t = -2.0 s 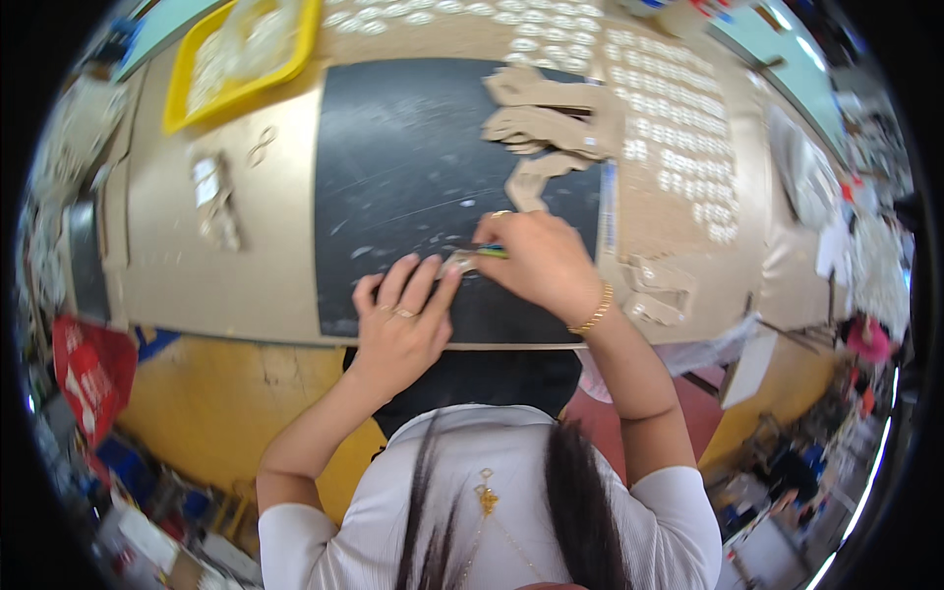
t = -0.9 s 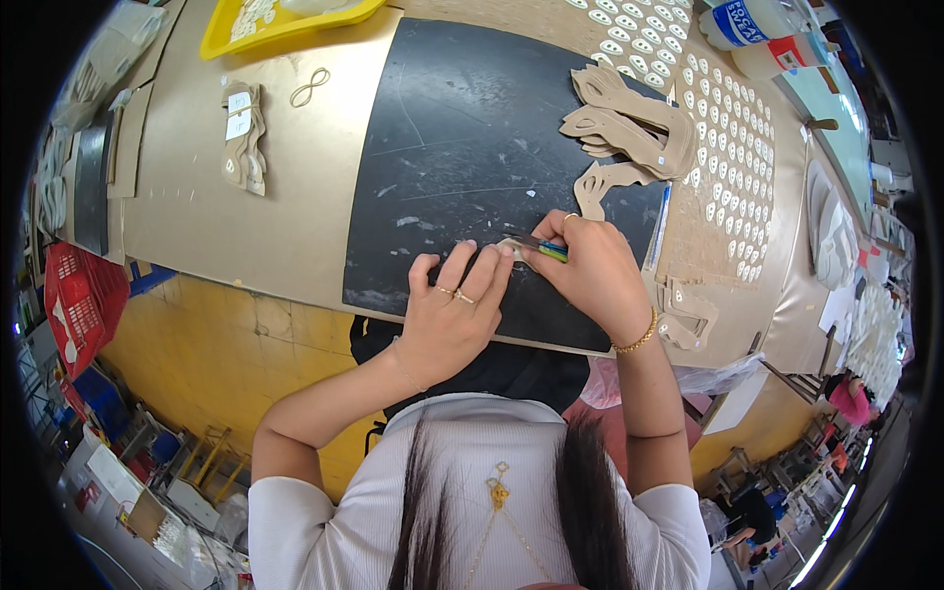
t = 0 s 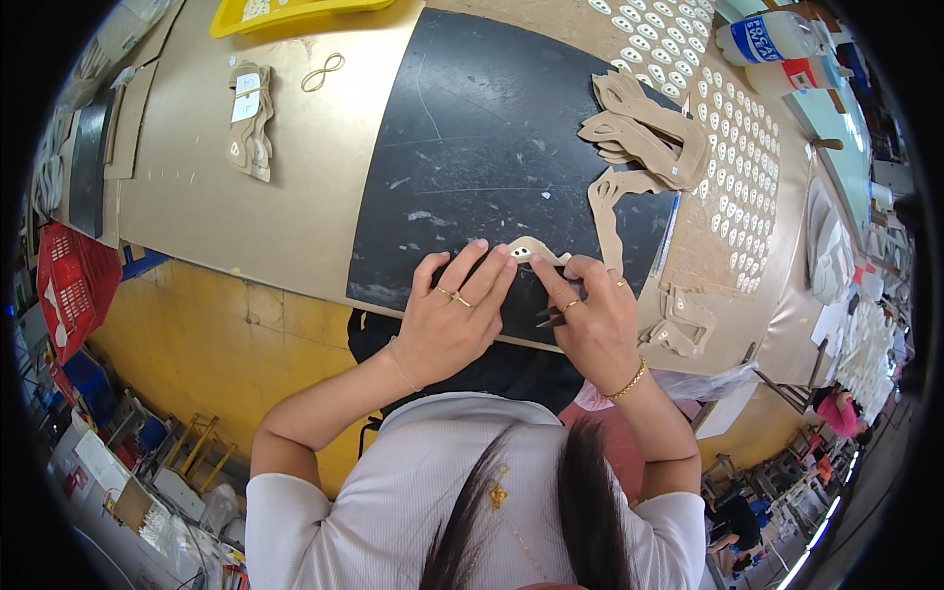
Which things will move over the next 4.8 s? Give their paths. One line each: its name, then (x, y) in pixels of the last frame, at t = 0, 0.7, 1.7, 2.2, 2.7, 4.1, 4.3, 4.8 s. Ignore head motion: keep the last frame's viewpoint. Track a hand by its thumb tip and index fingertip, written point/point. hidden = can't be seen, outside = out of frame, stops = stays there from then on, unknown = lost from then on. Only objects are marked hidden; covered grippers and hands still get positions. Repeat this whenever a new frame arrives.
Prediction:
thread snips with blue-green handle: (555, 316) (546, 315) (559, 262) (561, 255) (560, 227) (538, 247) (538, 244) (576, 198)
beige U-shaped fabric strip: (609, 248) (606, 244) (617, 243) (610, 235) (569, 271) (589, 285) (591, 284) (600, 277)
left hand: (487, 306)/(508, 262) (485, 310)/(507, 267) (482, 289)/(509, 255) (484, 294)/(508, 255) (488, 287)/(510, 253) unknown
right hand: (558, 307)/(536, 261) (557, 296)/(532, 249) (545, 259)/(558, 254) (546, 253)/(562, 251) (551, 234)/(560, 223) (546, 253)/(552, 238) (544, 252)/(548, 234) (583, 205)/(594, 196)

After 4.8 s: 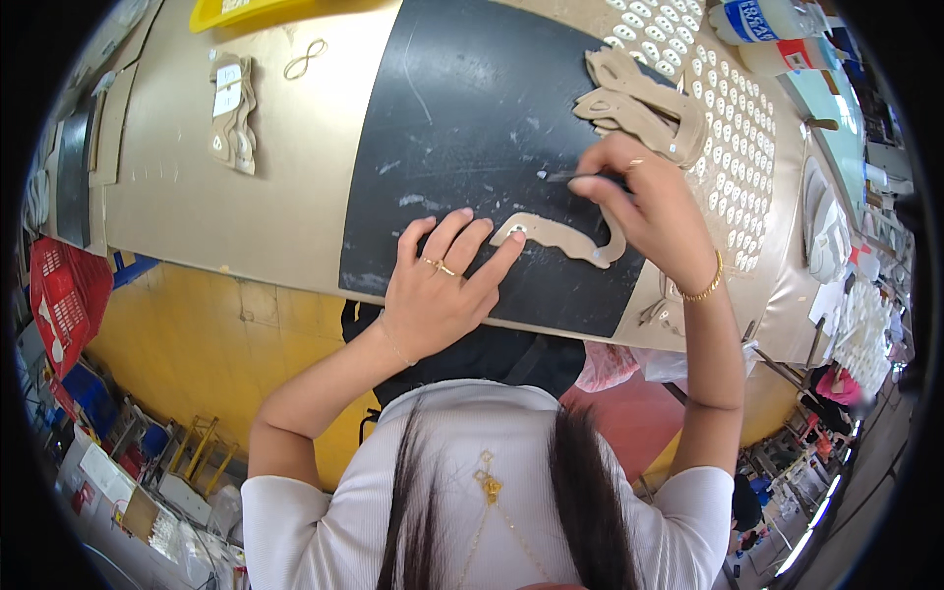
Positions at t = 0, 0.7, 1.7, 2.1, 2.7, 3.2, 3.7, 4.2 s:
thread snips with blue-green handle: (572, 177) hidden hidden (652, 44) (637, 44) (625, 45) (566, 168) hidden
small white two-hole eyelet piece: hidden (613, 40) (613, 40) (613, 40) (600, 42) (593, 34) (544, 147) (505, 129)
left hand: (486, 274)/(517, 238) (530, 125)/(545, 88) (581, 79)/(578, 42) (583, 79)/(579, 43) (583, 79)/(578, 44) (584, 78)/(579, 41) (526, 121)/(523, 107) (489, 136)/(486, 114)
right hand: (580, 183)/(591, 174) (646, 99)/(644, 64) (630, 60)/(624, 52) (638, 49)/(643, 37) (623, 51)/(623, 51) (620, 51)/(622, 38) (557, 181)/(572, 158) (517, 167)/(524, 154)

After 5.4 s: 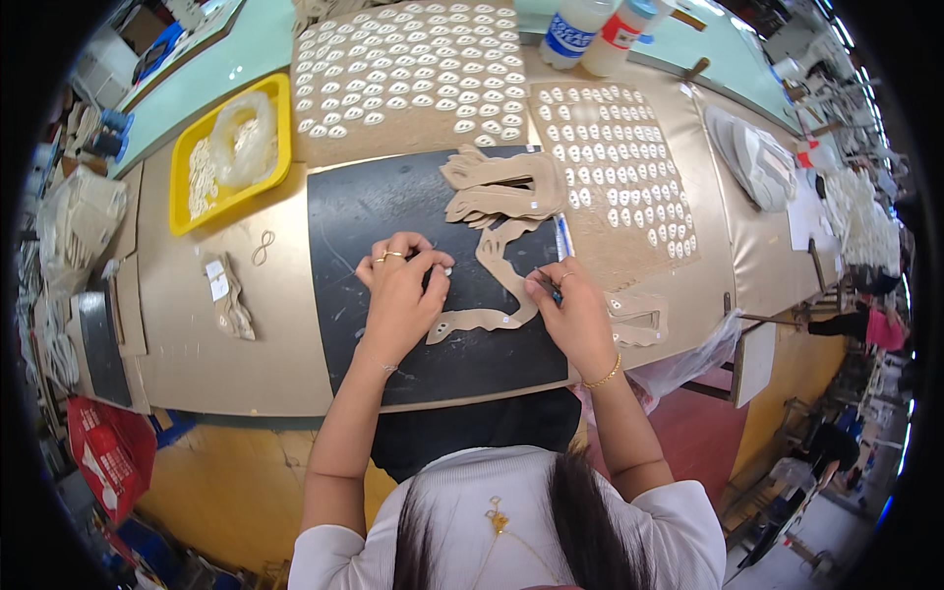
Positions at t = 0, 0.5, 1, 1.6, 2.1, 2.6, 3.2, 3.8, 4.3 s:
thread snips with blue-green handle: (549, 288) (523, 270) (527, 277) (488, 276) stops
beige U-shaped fabric strip: (524, 314) (521, 322) (520, 321) (486, 344) (490, 344) (489, 345) (489, 346) (498, 339) (496, 339)
left hand: (440, 274)/(446, 266) (446, 283)/(452, 275) (444, 279)/(448, 261) (418, 292)/(422, 267) (418, 312)/(435, 279) (421, 312)/(439, 279) (426, 312)/(442, 277) (432, 307)/(441, 277) (432, 306)/(441, 280)
right hand: (527, 289)/(535, 276) (499, 277)/(517, 258) (505, 275)/(511, 263) (456, 280)/(472, 285) (455, 280)/(472, 287) (454, 279)/(473, 287) (453, 279)/(469, 287) (464, 284)/(476, 290) (472, 282)/(485, 278)

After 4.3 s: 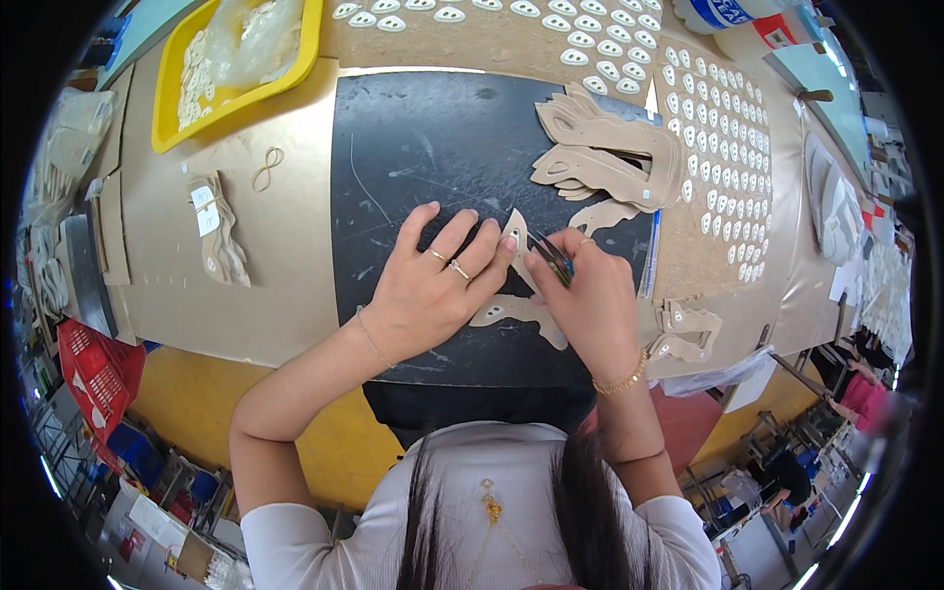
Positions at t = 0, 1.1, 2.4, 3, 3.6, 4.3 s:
thread snips with blue-green handle: (555, 258) (533, 313) (530, 305) (547, 284) (582, 292) (579, 321)
beige U-shaped fabric strip: (555, 336) (530, 331) (530, 328) (542, 334) (560, 332) (554, 383)
right hand: (538, 255)/(551, 252) (554, 306)/(520, 250) (543, 290)/(524, 233) (550, 273)/(525, 226) (556, 283)/(561, 257) (554, 318)/(569, 301)

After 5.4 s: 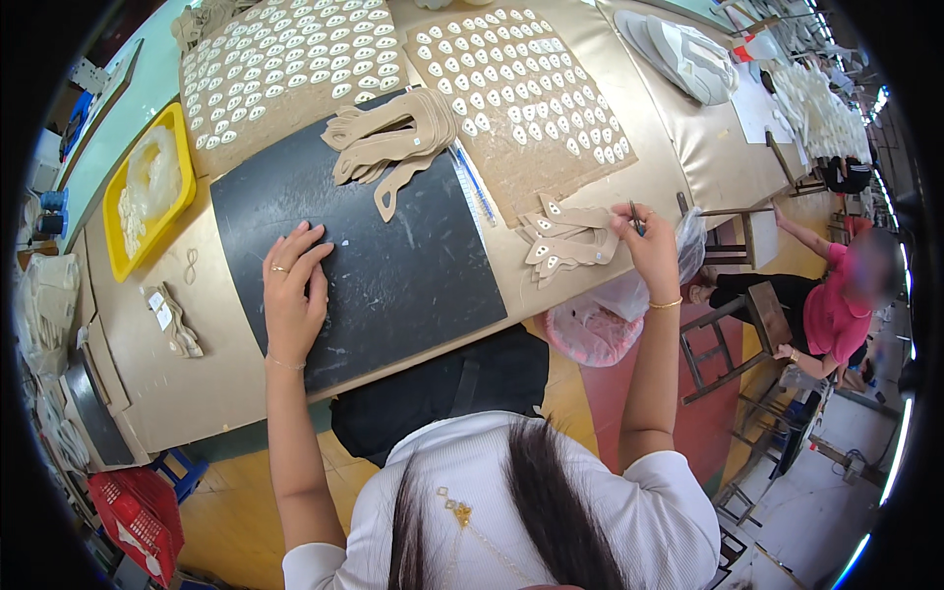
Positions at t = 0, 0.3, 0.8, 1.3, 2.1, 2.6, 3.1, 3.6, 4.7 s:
thread snips with blue-green handle: (636, 220) (595, 187) (529, 135) (547, 144) (373, 290) (435, 255) (489, 218) (473, 212) (384, 167)
beige U-shaped fabric strip: (608, 236) (589, 226) stops
small white two-hole eyelet piece: hidden hidden (521, 139) (520, 147) (265, 199) (265, 199) (271, 197) (315, 222) (388, 273)
left hand: (313, 266)/(326, 247) (360, 263)/(374, 236) (510, 264)/(526, 239) (514, 261)/(534, 231) (362, 172)/(353, 158) (357, 180)/(351, 172) (275, 206)/(264, 195) (318, 241)/(314, 233) (398, 286)/(388, 289)
right hand: (613, 215)/(617, 207) (581, 191)/(593, 171) (543, 134)/(543, 137) (546, 154)/(539, 137) (376, 301)/(373, 279) (439, 264)/(438, 236) (476, 234)/(477, 203) (455, 225)/(458, 194) (388, 171)/(384, 159)

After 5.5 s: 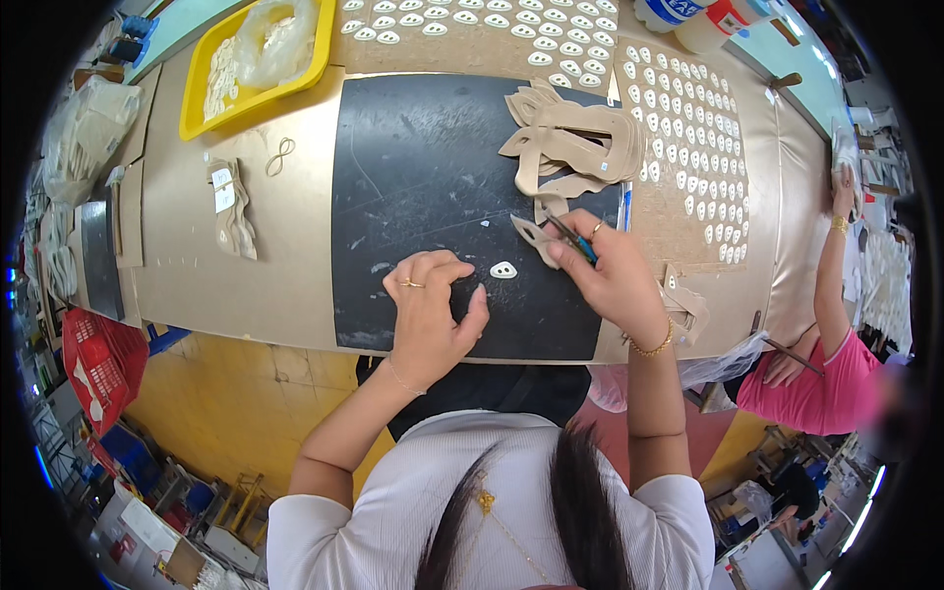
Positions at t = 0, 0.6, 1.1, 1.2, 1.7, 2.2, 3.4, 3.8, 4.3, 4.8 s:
thread snips with blue-green handle: (572, 239) (717, 214) (776, 235) (809, 265) (546, 255) (542, 256) (537, 257) (546, 263) (542, 259) (539, 255)
beige U-shaped fabric strip: (546, 239) (642, 188) (692, 234) (721, 250) (537, 292) stops
left hand: (477, 292)/(467, 265) (485, 257)/(492, 234) (484, 265)/(489, 242) (483, 262)/(489, 238) (458, 280)/(467, 258) (458, 285)/(471, 267) (476, 300)/(498, 270) (486, 309)/(496, 274) (488, 309)/(503, 271) (490, 305)/(504, 269)
right hand: (547, 249)/(549, 236) (669, 202)/(671, 192) (731, 212)/(730, 196) (754, 233)/(753, 213) (512, 265)/(518, 264) (515, 258)/(530, 256) (519, 262)/(534, 257) stops

